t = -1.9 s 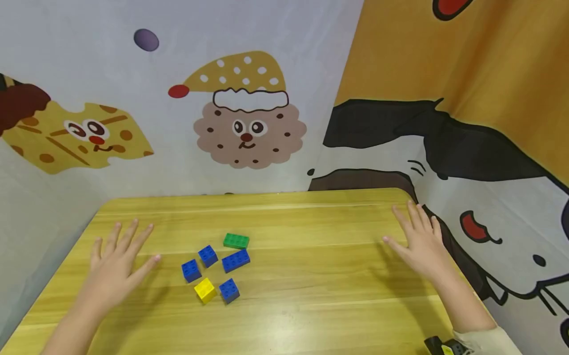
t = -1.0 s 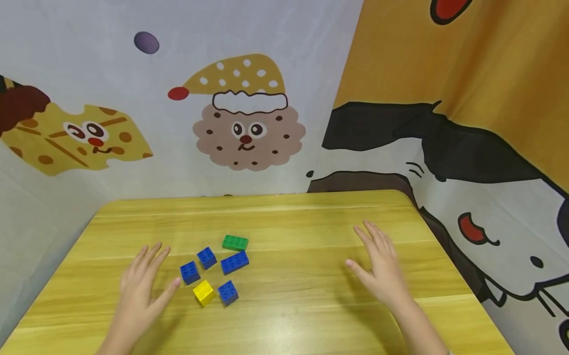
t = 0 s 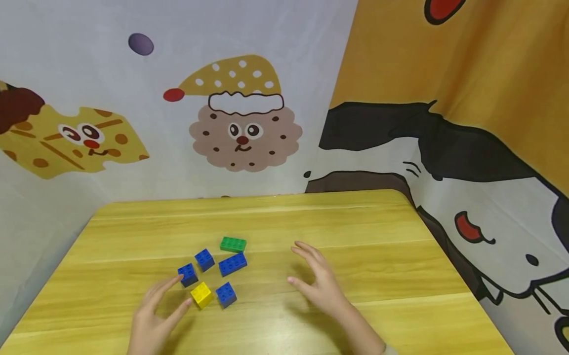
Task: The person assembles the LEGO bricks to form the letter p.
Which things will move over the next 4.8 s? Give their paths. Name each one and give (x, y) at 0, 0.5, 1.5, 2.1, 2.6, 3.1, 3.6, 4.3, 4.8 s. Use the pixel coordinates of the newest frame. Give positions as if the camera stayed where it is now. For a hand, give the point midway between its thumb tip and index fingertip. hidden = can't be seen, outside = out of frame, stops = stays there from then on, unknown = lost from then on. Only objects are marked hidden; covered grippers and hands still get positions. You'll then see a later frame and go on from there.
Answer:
yellow square brick: (201, 294) (201, 294) (201, 294) (202, 293) (201, 294) (203, 290) (219, 282) (247, 273) (263, 272)
blue square brick: (226, 295) (226, 295) (226, 295) (226, 295) (226, 296) (236, 291) (250, 285) (272, 278) (284, 276)
left hand: (186, 290) (191, 296) (199, 300) (200, 299) (198, 298) (200, 293) (217, 285) (246, 277) (262, 275)
right hand: (292, 265) (265, 276) (235, 293) (230, 294) (229, 296) (239, 291) (254, 287) (278, 280) (289, 278)

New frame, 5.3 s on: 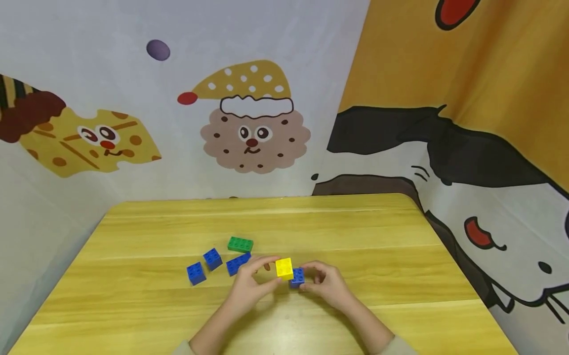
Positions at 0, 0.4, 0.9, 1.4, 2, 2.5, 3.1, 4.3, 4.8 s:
yellow square brick: (284, 268) (290, 266) (295, 266) (298, 269) stops
left hand: (282, 271) (288, 268) (295, 268) (297, 270) stops

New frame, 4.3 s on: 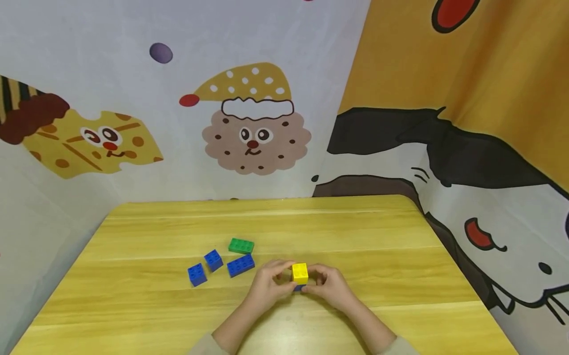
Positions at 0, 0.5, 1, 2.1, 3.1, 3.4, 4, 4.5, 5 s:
left hand: (299, 276) (298, 275) (297, 275) (261, 279) (241, 271) (239, 270) (238, 271) (240, 270) (246, 271)

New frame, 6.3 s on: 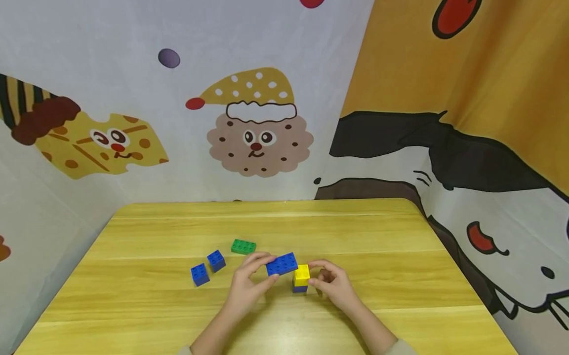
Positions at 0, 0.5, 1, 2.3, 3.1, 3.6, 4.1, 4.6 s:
long blue brick: (282, 264) (295, 263) (302, 264) (309, 268) stops
left hand: (279, 269) (291, 267) (299, 267) (307, 271) (308, 273) (309, 272) (308, 272) (297, 268)

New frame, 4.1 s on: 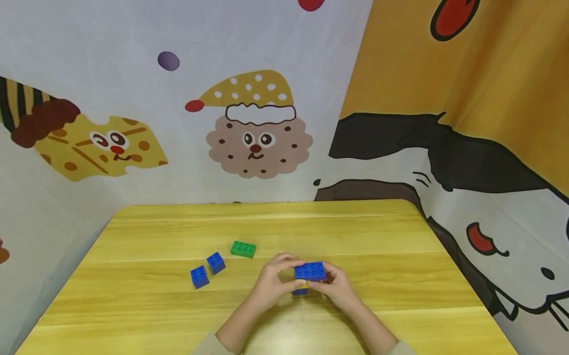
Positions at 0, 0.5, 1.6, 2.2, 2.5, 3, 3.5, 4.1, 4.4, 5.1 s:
blue square brick: (200, 277) (200, 277) (200, 277) (200, 277) (200, 277) (199, 276) (199, 277) (200, 278) (200, 277) (221, 274)
left hand: (308, 273) (296, 270) (237, 275) (205, 271) (200, 272) (200, 276) (199, 277) (199, 277) (199, 277) (221, 274)
right hand: (309, 278) (315, 276) stops

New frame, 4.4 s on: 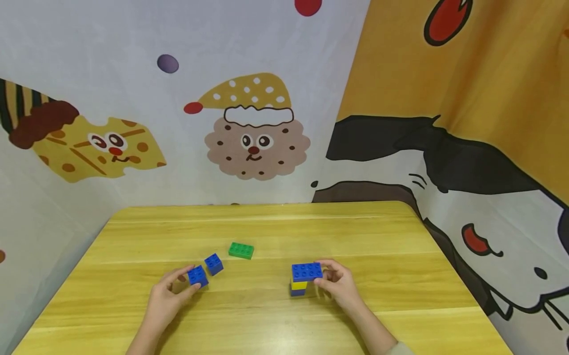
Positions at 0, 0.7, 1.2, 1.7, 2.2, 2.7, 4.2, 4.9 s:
blue square brick: (198, 277) (219, 274) (240, 269) (261, 267) (276, 265) (289, 262) (300, 266) (300, 266)
left hand: (197, 278) (219, 275) (241, 269) (263, 267) (279, 265) (291, 262) (305, 266) (304, 266)

